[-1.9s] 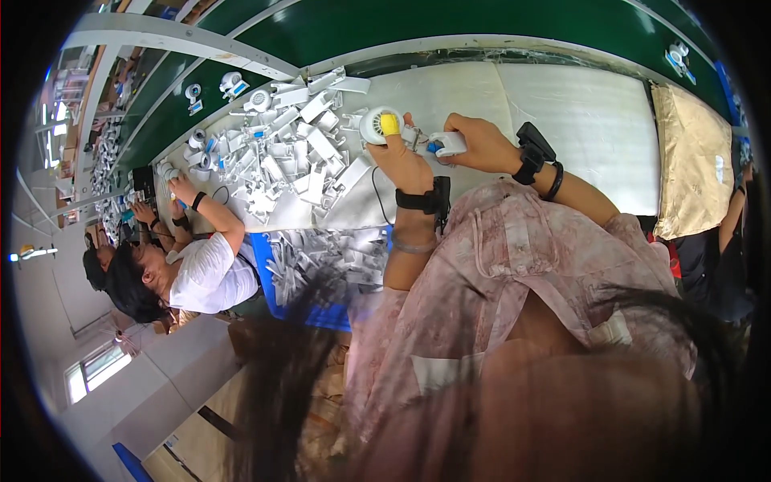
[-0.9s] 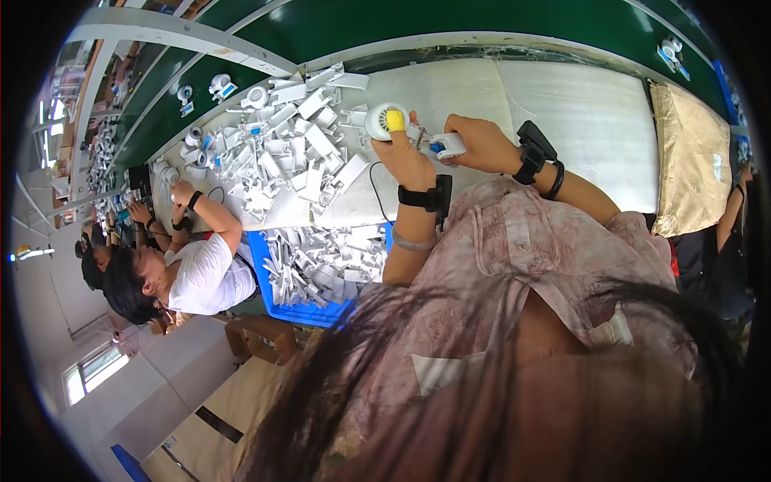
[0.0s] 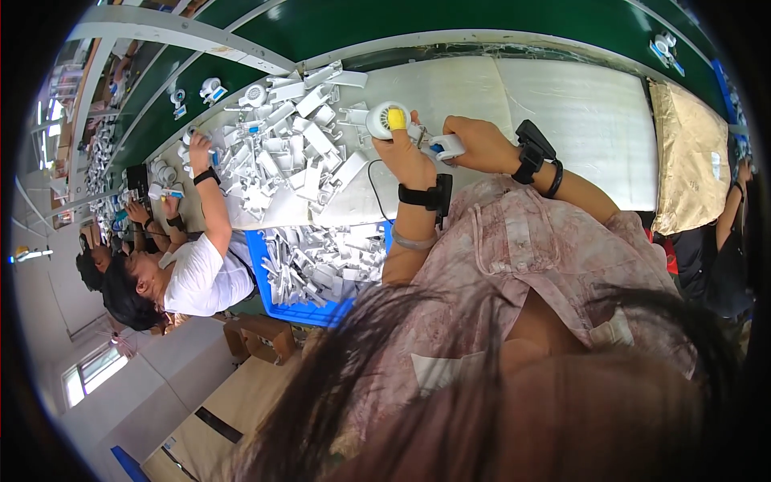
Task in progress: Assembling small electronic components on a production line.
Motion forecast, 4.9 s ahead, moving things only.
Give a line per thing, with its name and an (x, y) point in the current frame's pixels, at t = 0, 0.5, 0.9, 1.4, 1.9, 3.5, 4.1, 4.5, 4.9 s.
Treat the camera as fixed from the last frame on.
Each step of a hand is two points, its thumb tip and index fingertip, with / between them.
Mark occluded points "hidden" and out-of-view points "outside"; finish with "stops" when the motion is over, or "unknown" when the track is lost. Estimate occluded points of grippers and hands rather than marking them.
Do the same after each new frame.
white handheld fan with blue battery: (405, 128) (407, 129) (406, 129) (407, 128) (410, 129) (426, 125) (435, 130) (435, 128) (440, 123)
white plastic handle cover: (448, 147) (449, 150) (457, 146) (454, 162) (481, 125) (462, 160) (462, 165) (485, 152) (474, 141)
left hand: (395, 113)/(386, 113) (395, 115)/(388, 112) (391, 114)/(387, 111) (392, 117)/(387, 111) (392, 113)/(388, 110) (418, 115)/(406, 102) (419, 117)/(426, 107) (417, 115)/(417, 104) (431, 113)/(418, 100)
right hand: (446, 159)/(449, 135) (451, 159)/(449, 137) (453, 160)/(452, 138) (460, 157)/(452, 146) (464, 115)/(459, 120) (466, 175)/(457, 141) (475, 173)/(472, 161) (482, 170)/(475, 142) (468, 156)/(468, 128)

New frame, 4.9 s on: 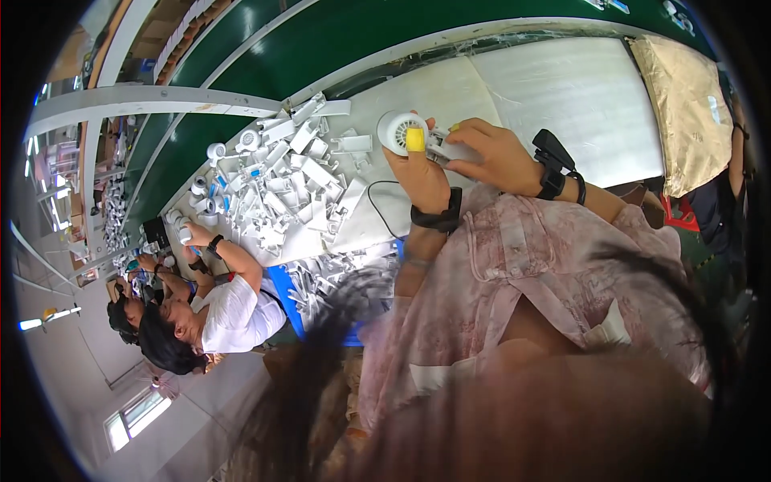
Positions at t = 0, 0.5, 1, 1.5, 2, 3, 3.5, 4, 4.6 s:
white handheld fan with blue battery: (423, 140) (425, 139) (423, 126) (421, 128) (420, 129) (424, 121) (391, 57) (354, 22) (330, 32)
white plastic handle cover: (459, 151) (457, 152) (456, 149) (453, 144) (453, 145) (453, 144) (403, 89) (354, 44) hidden
left hand: (411, 132)/(397, 120) (412, 130)/(399, 119) (439, 134)/(406, 115) (428, 134)/(391, 111) (420, 131)/(395, 117) (444, 130)/(425, 109) (399, 74)/(387, 64) (355, 46)/(334, 37) (464, 79)/(448, 54)
right hand: (456, 166)/(451, 138) (454, 171)/(448, 143) (455, 167)/(448, 135) (466, 146)/(460, 160) (463, 164)/(462, 160) (465, 148)/(459, 150) (490, 95)/(483, 98) (568, 9)/(560, 0) (508, 21)/(512, 31)

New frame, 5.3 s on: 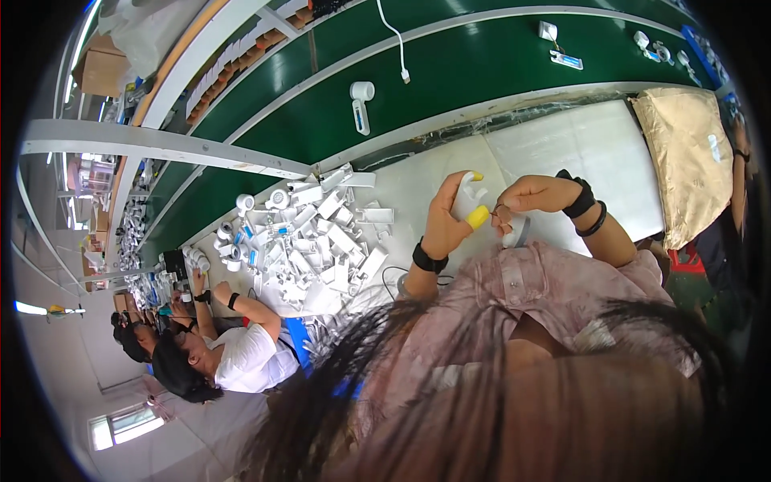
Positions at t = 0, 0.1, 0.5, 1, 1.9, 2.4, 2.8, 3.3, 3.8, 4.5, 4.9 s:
white handheld fan with blue battery: (478, 207) (481, 211) (471, 203) (478, 203) (486, 202) (487, 203) (488, 205) (489, 208) (495, 208) stops
left hand: (482, 210)/(469, 175) (484, 213)/(478, 179) (463, 194)/(473, 178) (475, 205)/(481, 188) (482, 211)/(486, 192) (483, 207)/(488, 198) (488, 209)/(489, 199) (487, 209)/(490, 204) (496, 213)/(496, 208) stops
right hand: (506, 206)/(502, 222) (510, 220)/(500, 230) (500, 192)/(501, 186) (497, 206)/(495, 200) (498, 205)/(496, 197) (499, 205)/(496, 198) (502, 208)/(499, 202) (500, 212)/(498, 206) (505, 213)/(505, 207) stops

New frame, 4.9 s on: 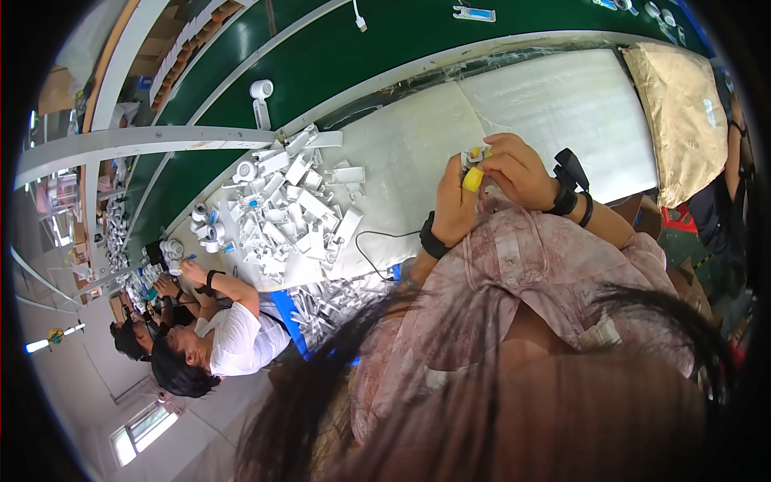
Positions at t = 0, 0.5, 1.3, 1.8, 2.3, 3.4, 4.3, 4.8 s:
white handheld fan with blue battery: (475, 164) (471, 162) (462, 155) (468, 150) (460, 157) (429, 150) (372, 207) (366, 221)
white plastic handle cover: hidden hidden (346, 175) (346, 175) (346, 175) (346, 175) (346, 175) (361, 167)
left hand: (476, 169)/(479, 159) (466, 165)/(474, 159) (430, 152)/(446, 133) (444, 157)/(466, 148) (441, 149)/(463, 142) (409, 135)/(406, 122) (343, 206)/(342, 195) (336, 223)/(336, 213)
right hand: (486, 173)/(485, 164) (480, 167)/(478, 158) (496, 164)/(475, 127) (474, 129)/(450, 101) (449, 133)/(440, 124) (459, 147)/(445, 146) (386, 177)/(374, 159) (385, 166)/(371, 157)

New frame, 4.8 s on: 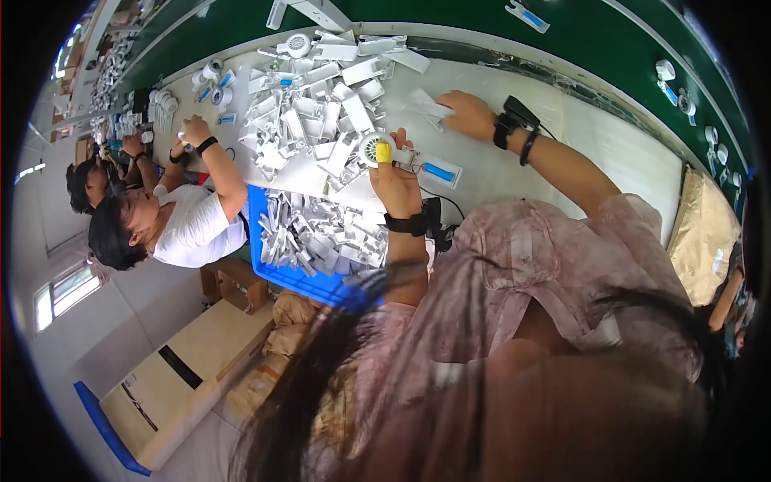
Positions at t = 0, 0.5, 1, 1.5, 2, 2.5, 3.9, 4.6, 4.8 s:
white handheld fan with blue battery: (406, 159) (444, 143) (445, 146) (450, 145) (457, 142) (471, 137) outside stops
white plastic handle cover: (431, 105) (492, 129) (484, 138) (487, 125) (469, 148) (476, 151) hidden hidden hidden
white handheld fan with blue battery: (526, 16) (526, 16) (526, 16) (526, 16) (526, 16) (526, 16) outside (454, 46) (500, 120)
left hand: (381, 146)/(384, 136) (409, 124)/(409, 113) (416, 123)/(410, 112) (422, 121)/(414, 110) (429, 121)/(416, 109) (454, 133)/(426, 106) outside (463, 27)/(465, 32) (504, 108)/(506, 109)
right hand: (451, 118)/(443, 101) (501, 146)/(500, 124) (493, 155)/(494, 131) (492, 148)/(494, 126) (473, 171)/(477, 139) (479, 162)/(480, 141) (537, 134)/(530, 144) (551, 122)/(549, 119) (546, 109)/(547, 90)

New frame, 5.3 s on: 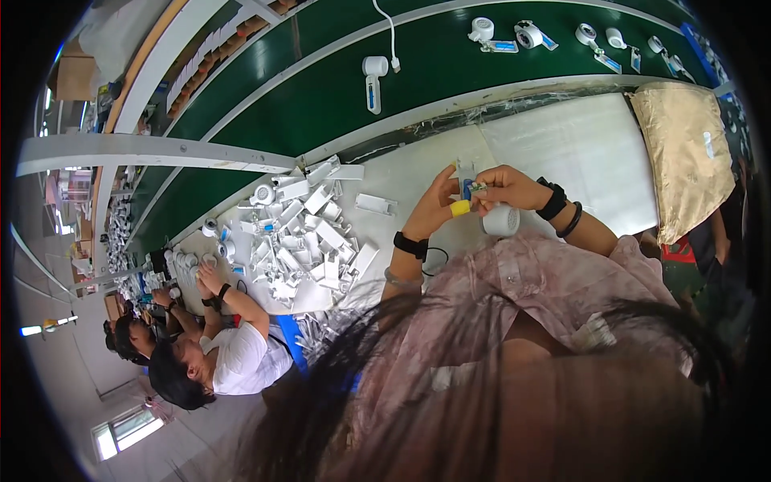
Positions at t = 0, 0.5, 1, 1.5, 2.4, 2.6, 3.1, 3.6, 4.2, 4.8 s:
white handheld fan with blue battery: (478, 199) (469, 217) (458, 203) (466, 199) (469, 200) (470, 200) (471, 202) stops
left hand: (467, 204)/(464, 171) (455, 203)/(452, 185) (450, 189)/(457, 182) (464, 209)/(468, 185) (477, 204)/(470, 181) (478, 202)/(469, 181) (480, 204)/(470, 182) (476, 204)/(475, 187) (472, 203)/(475, 189) (481, 205)/(484, 191)
right hand: (478, 195)/(475, 202) (487, 218)/(479, 222) (483, 184)/(483, 177) (483, 195)/(480, 189) (482, 199)/(480, 192) (485, 199)/(482, 191) (485, 201)/(482, 194) (486, 200)/(483, 193) (487, 200)/(483, 195) (489, 207)/(487, 198)

